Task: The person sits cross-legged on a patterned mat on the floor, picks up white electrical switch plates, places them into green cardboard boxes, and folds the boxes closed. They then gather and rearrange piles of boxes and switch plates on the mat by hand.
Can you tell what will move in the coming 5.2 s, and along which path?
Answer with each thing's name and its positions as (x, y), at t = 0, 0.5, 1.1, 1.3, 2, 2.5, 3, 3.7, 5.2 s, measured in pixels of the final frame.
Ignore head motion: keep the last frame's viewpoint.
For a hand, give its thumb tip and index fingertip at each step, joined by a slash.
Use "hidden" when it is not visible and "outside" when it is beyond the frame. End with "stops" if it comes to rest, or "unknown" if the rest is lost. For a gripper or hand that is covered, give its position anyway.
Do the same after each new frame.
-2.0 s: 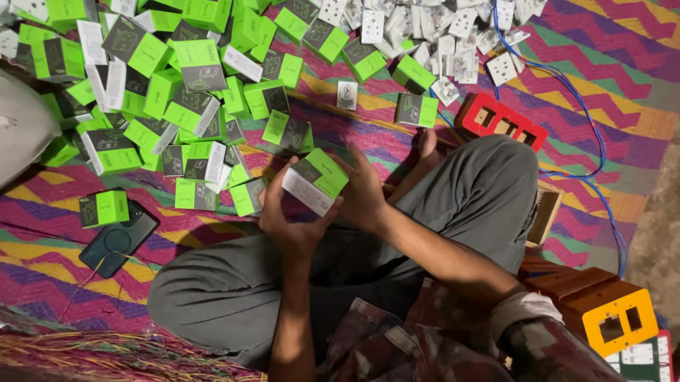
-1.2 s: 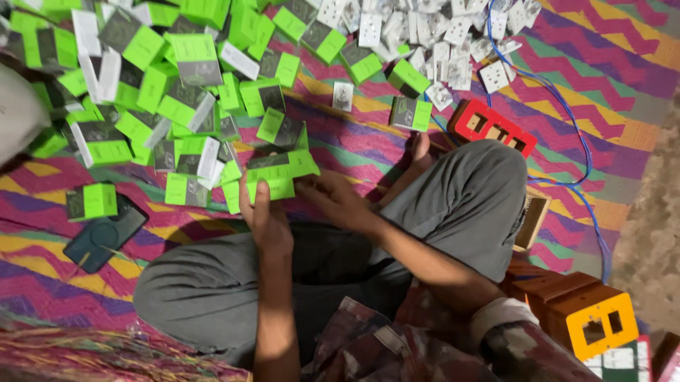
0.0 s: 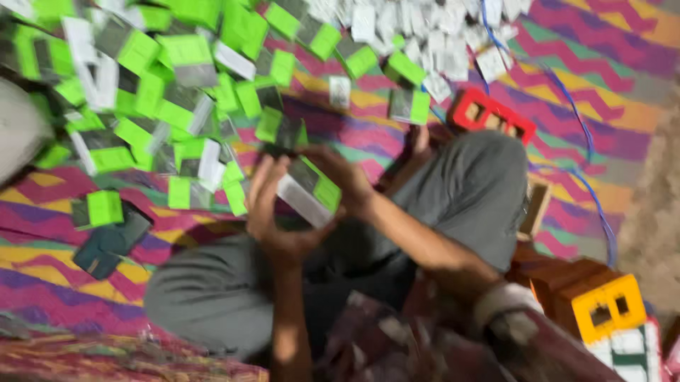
green and black cardboard box: (309, 191) (313, 167) (298, 173) (293, 178) (295, 177) (301, 178) (318, 166) (336, 169) (221, 212)
left hand: (344, 204)/(284, 161) (335, 197)/(299, 154) (302, 177)/(281, 153) (298, 176)/(278, 152) (304, 174)/(281, 153) (310, 174)/(289, 160) (317, 171)/(297, 154) (343, 191)/(288, 152) (163, 230)/(191, 183)
right hand: (326, 153)/(301, 149) (315, 167)/(328, 150) (312, 170)/(309, 168) (309, 184)/(311, 173) (314, 180)/(311, 157) (314, 178)/(313, 153) (340, 148)/(334, 145) (344, 150)/(332, 148) (325, 168)/(305, 145)

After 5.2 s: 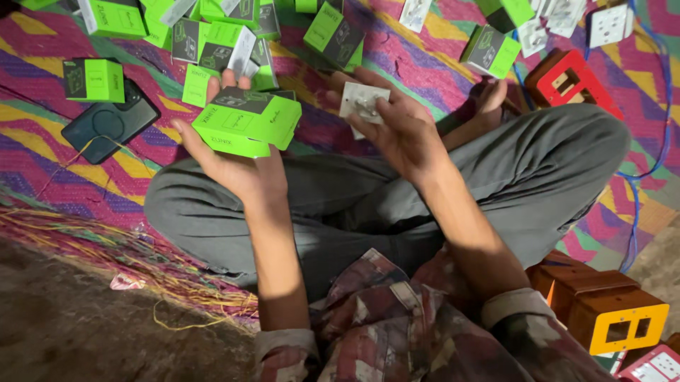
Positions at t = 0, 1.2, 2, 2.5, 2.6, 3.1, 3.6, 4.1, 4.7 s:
green and black cardboard box: (244, 123) (262, 118) (263, 119) (263, 118) (264, 119) (277, 119) (282, 115) (392, 85) hidden
white socket plate: (363, 106) (537, 186) (574, 255) (625, 78) outside hidden hidden hidden hidden
small white switch: hidden (374, 134) (374, 134) (374, 134) (374, 134) (342, 114) hidden hidden hidden
left hand: (176, 127)/(213, 78) (198, 114)/(233, 70) (198, 114)/(235, 71) (199, 113)/(236, 71) (199, 113)/(237, 71) (216, 111)/(251, 75) (223, 106)/(263, 75) (339, 106)/(344, 74) (351, 68)/(348, 59)
right hand: (382, 103)/(363, 68) (513, 142)/(535, 229) (530, 195)/(606, 288) (547, 87)/(674, 50) outside (341, 142)/(334, 108) (503, 5)/outside (398, 106)/(403, 50) (43, 244)/outside

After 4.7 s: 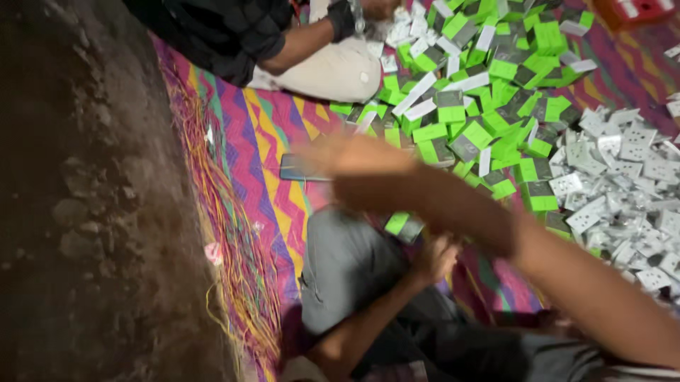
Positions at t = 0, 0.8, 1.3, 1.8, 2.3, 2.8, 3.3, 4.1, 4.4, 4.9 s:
green and black cardboard box: (549, 196) (549, 196) (549, 196) (549, 196) (543, 212) (536, 214) (499, 243) (483, 246) (483, 258) (481, 259)
green and black cardboard box: (558, 228) (558, 228) (558, 228) (545, 226) (519, 203) (528, 218) stops
green and black cardboard box: (587, 270) (578, 270) (575, 265) (572, 260) stops
left hand: (464, 238)/(462, 234) (469, 275)/(462, 261) (460, 281)/(455, 269) (463, 283)/(459, 269) (465, 284)/(462, 269) (467, 283)/(463, 266) (474, 272)/(458, 223) (463, 276)/(456, 225) (455, 275)/(462, 229) (461, 282)/(457, 232)
right hand: (332, 190)/(286, 151) (583, 257)/(611, 266) unknown

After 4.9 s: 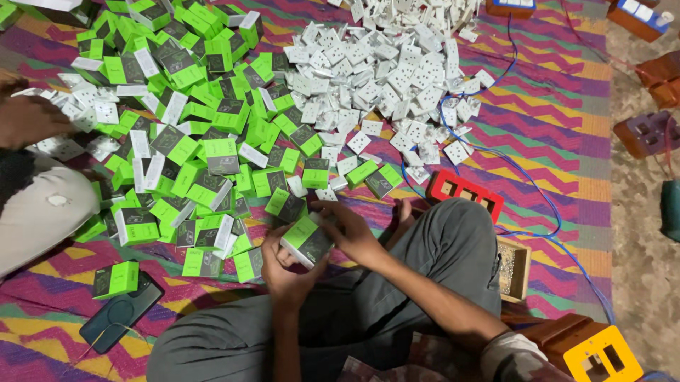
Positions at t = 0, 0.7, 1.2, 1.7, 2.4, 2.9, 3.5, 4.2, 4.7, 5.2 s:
green and black cardboard box: (306, 241) (288, 254) (281, 257) (282, 266) (280, 261) (315, 273) (258, 261) (364, 166) hidden hidden
left hand: (327, 257)/(287, 227) (322, 265)/(265, 241) (307, 271)/(258, 244) (288, 277)/(259, 246) (301, 274)/(254, 246) (345, 288)/(288, 254) (269, 267)/(236, 246) (287, 234)/(294, 233) (297, 219)/(302, 224) (275, 239)/(281, 237)
right hand: (322, 226)/(317, 205) (304, 272)/(288, 254) (304, 265)/(298, 261) (303, 260)/(300, 256) (302, 288)/(278, 261) (322, 238)/(300, 251) (385, 134)/(361, 141) (396, 172)/(388, 157) (83, 306)/outside (323, 93)/(328, 68)

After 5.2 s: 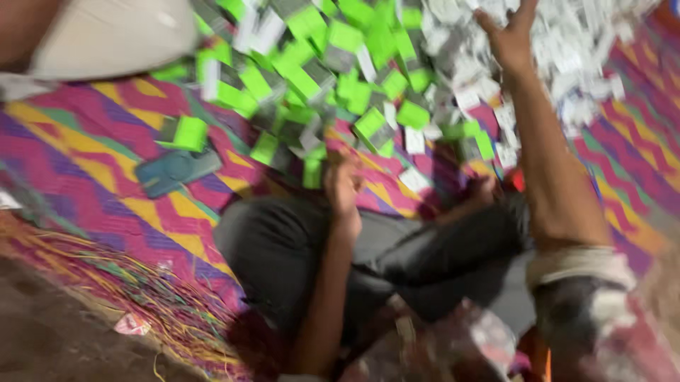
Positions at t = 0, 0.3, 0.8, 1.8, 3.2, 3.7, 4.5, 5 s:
green and black cardboard box: (413, 111) (413, 111) (413, 111) (413, 111) (422, 122) (432, 125) stops
green and black cardboard box: (374, 128) (374, 128) (374, 128) (374, 128) (374, 128) (367, 131) (394, 175) (393, 176)
small white switch: (414, 180) (414, 180) (419, 146) hidden hidden hidden hidden hidden
left hand: (348, 159)/(353, 159) (351, 162)/(356, 165) (355, 167)/(360, 171) (355, 165)/(360, 172) (361, 167)/(366, 173) (362, 160)/(368, 167) (406, 194)/(379, 153) (381, 185)/(379, 154)
right hand: (471, 25)/outside (425, 186)/(437, 154) (409, 147)/(430, 128) (581, 34)/(555, 26) (413, 133)/(422, 114) (366, 157)/(368, 121) (404, 183)/(407, 167) (385, 196)/(396, 175)

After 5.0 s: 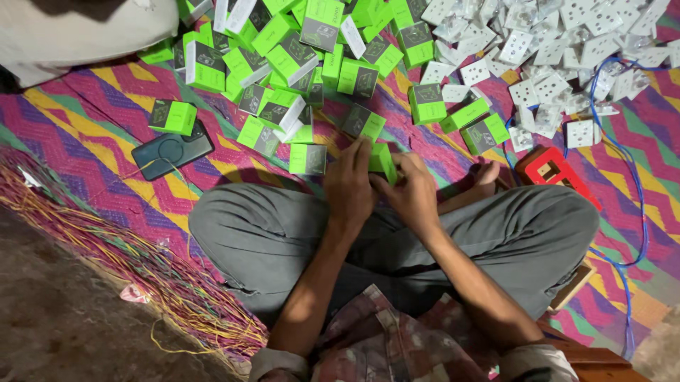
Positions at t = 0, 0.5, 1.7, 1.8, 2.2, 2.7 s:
left hand: (371, 171)/(367, 138) (393, 175)/(359, 142) (376, 175)/(375, 138) (377, 168)/(368, 133) (396, 188)/(362, 127) (379, 170)/(361, 128)
right hand: (374, 183)/(387, 160) (476, 34)/(472, 28) (414, 174)/(405, 149) (409, 165)/(404, 141) (408, 158)/(407, 134) (395, 174)/(381, 165)

